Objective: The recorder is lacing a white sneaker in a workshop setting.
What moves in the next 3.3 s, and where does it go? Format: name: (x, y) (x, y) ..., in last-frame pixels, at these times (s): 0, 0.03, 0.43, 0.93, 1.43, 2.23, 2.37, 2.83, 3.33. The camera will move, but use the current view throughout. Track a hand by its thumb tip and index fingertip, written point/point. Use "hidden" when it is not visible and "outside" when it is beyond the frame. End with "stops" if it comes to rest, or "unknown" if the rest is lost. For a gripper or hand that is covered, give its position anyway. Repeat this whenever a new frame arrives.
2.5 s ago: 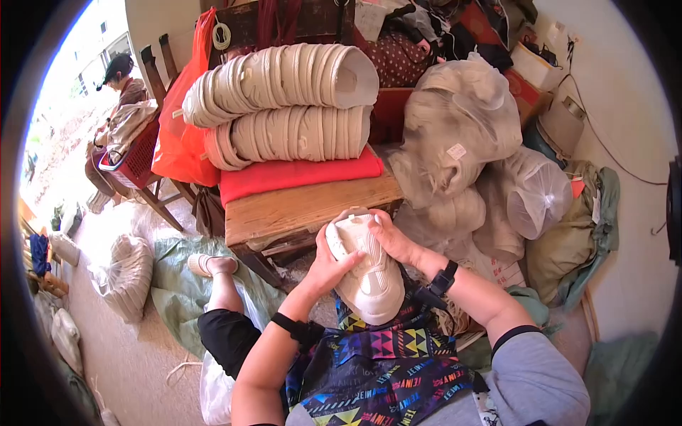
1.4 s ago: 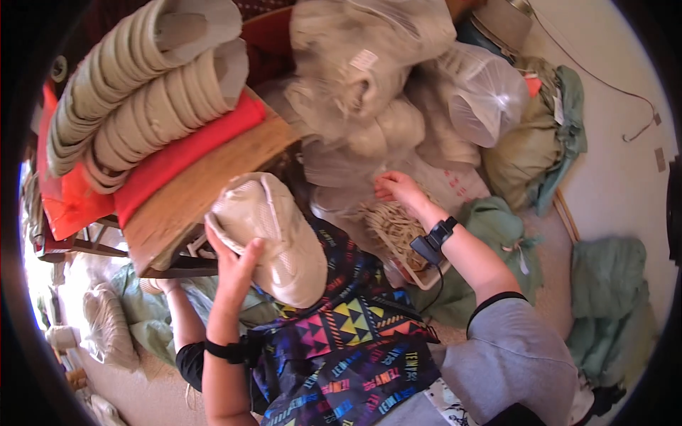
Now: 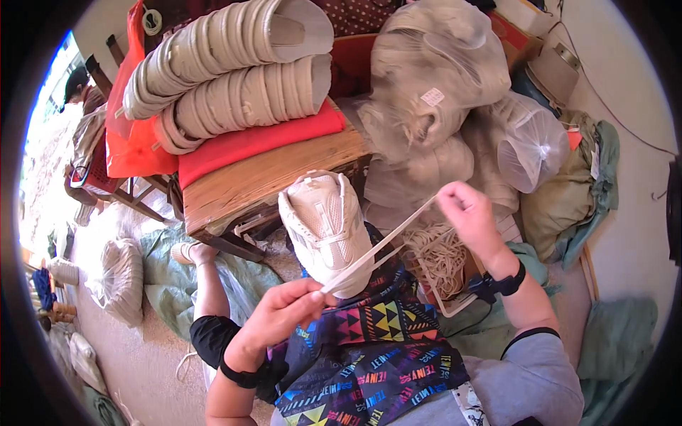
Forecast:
flat white shoelace: (378, 247) (380, 244) (364, 245) (344, 264) (328, 271) (348, 278) (340, 262) (338, 237) (337, 237)
left hand: (320, 293)/(334, 301) (311, 294)/(325, 301) (215, 291)/(231, 301) (277, 270)/(292, 272) (233, 285)/(261, 297) (346, 289)/(345, 287) (337, 273)/(335, 268) (332, 265)/(320, 235) (331, 264)/(318, 232)
right hand: (442, 201)/(441, 203) (449, 194)/(449, 197) (504, 190)/(506, 192) (429, 225)/(429, 219) (393, 286)/(391, 278) (354, 285)/(347, 273) (351, 262)/(348, 255) (349, 229)/(354, 223) (348, 232)/(354, 226)

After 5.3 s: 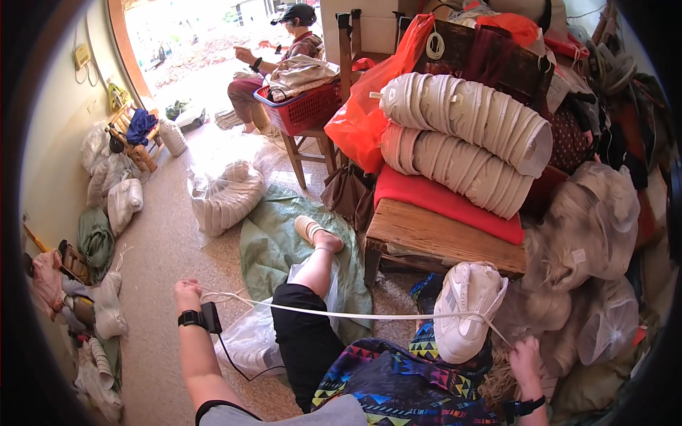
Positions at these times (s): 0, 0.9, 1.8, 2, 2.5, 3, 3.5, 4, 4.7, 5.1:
flat white shoelace: (400, 317) (431, 312) (466, 315) (468, 316) (465, 316) (469, 316) (470, 318) (467, 317) (467, 315) (475, 317)
left hand: (196, 278)/(195, 277) (276, 238)/(277, 231) (445, 310)/(441, 313) (449, 318)/(444, 321) (447, 314)/(439, 319) (453, 317)/(451, 311) (449, 322)/(461, 309) (449, 313)/(452, 307) (456, 308)/(452, 306) (480, 300)/(478, 294)
right hand: (516, 346)/(517, 346) (532, 374)/(529, 371) (489, 318)/(485, 324) (490, 318)/(483, 326) (479, 323)/(474, 336) (481, 322)/(484, 329) (485, 327)/(487, 309) (480, 323)/(484, 311) (479, 328)/(485, 308) (479, 327)/(490, 309)

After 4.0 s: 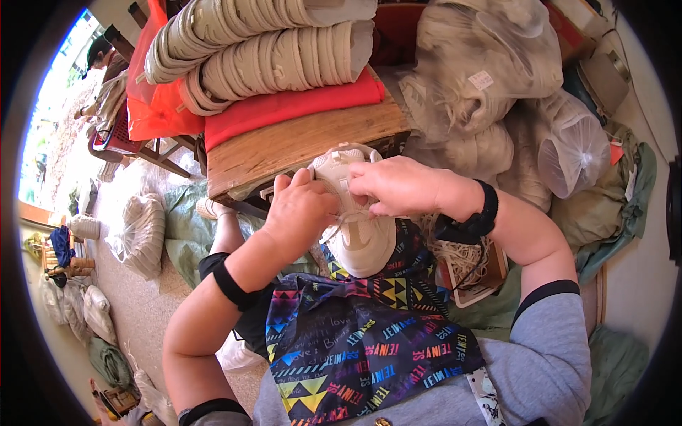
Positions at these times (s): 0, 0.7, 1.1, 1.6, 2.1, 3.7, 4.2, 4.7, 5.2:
flat white shoelace: (355, 216) (355, 214) (361, 213) (366, 206) (360, 210) (401, 141) (330, 205) (343, 207) (341, 209)
left hand: (331, 223)/(328, 216) (339, 212)/(332, 213) (354, 192)/(347, 186) (361, 213)/(364, 204) (363, 185)/(359, 183) (362, 223)/(380, 220) (301, 210)/(302, 212) (329, 232)/(326, 236) (284, 205)/(292, 215)

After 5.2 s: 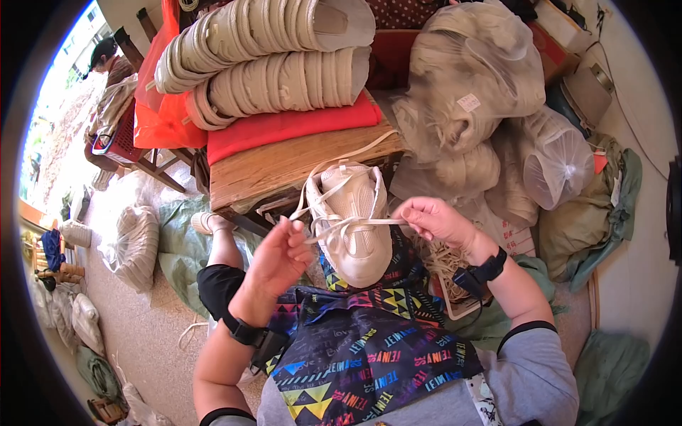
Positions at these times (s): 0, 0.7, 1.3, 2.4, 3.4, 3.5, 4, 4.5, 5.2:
white sneaker upper: (352, 224) (347, 225) (351, 226) (351, 226) (354, 226) (353, 224) (355, 226) (349, 228) (328, 239)
flat white shoelace: (341, 223) (316, 177) (351, 219) (367, 221) (356, 225) (356, 223) (363, 222) (360, 223) (375, 189)
left hand: (286, 218)/(295, 228) (218, 93)/(253, 104) (165, 214)/(166, 213) (334, 219)/(333, 223) (331, 232)/(336, 242) (331, 231)/(335, 242) (341, 233)/(333, 228) (350, 216)/(339, 215) (377, 195)/(381, 211)
right hand: (405, 211)/(400, 224) (356, 256)/(352, 236) (480, 101)/(470, 96) (395, 208)/(396, 211) (378, 222)/(381, 227) (377, 219)/(382, 222) (389, 220)/(386, 213) (387, 217)/(385, 207) (381, 159)/(382, 168)

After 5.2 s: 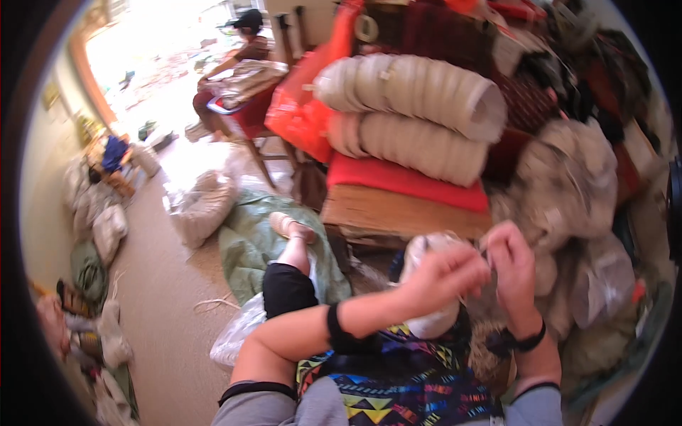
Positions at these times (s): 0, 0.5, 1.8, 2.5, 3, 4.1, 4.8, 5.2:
flat white shoelace: (480, 261) (477, 269) (428, 271) (434, 273) (433, 273) (439, 282) stops
left hand: (483, 266)/(478, 278) (467, 234)/(472, 240) (306, 212)/(313, 212) (202, 212)/(206, 210) (182, 223)/(188, 221) (428, 275)/(434, 268) (406, 281)/(404, 288) (414, 277)/(406, 280)
right hand: (490, 240)/(487, 247) (554, 181)/(531, 174) (492, 250)/(489, 260) (615, 285)/(615, 279) (608, 284)/(604, 280) (454, 286)/(454, 292) (463, 279)/(467, 267) (458, 290)/(463, 279)

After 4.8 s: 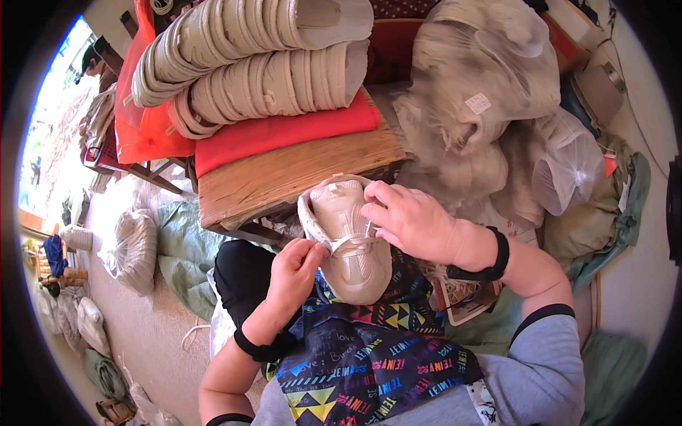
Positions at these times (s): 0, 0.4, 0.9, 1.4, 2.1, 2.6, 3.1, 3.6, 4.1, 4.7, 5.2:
flat white shoelace: (350, 242) (352, 240) (348, 242) (348, 231) (346, 234) (360, 221) (379, 210) (320, 228) (314, 228) (346, 229) (348, 228)
left hand: (318, 248)/(321, 255) (323, 241)/(316, 248) (319, 249)/(319, 235) (334, 222)/(331, 216) (182, 143)/(197, 136) (301, 254)/(298, 242) (324, 238)/(317, 237) (190, 201)/(215, 213) (115, 213)/(126, 222) (337, 246)/(337, 236) (333, 254)/(335, 247)
right hand: (380, 225)/(377, 211) (382, 237)/(382, 223) (364, 223)/(369, 226) (363, 222)/(360, 218) (523, 51)/(507, 40) (553, 109)/(545, 101) (634, 99)/(629, 87) (375, 231)/(365, 225) (387, 235)/(382, 230) (372, 241)/(372, 233) (376, 253)/(375, 246)

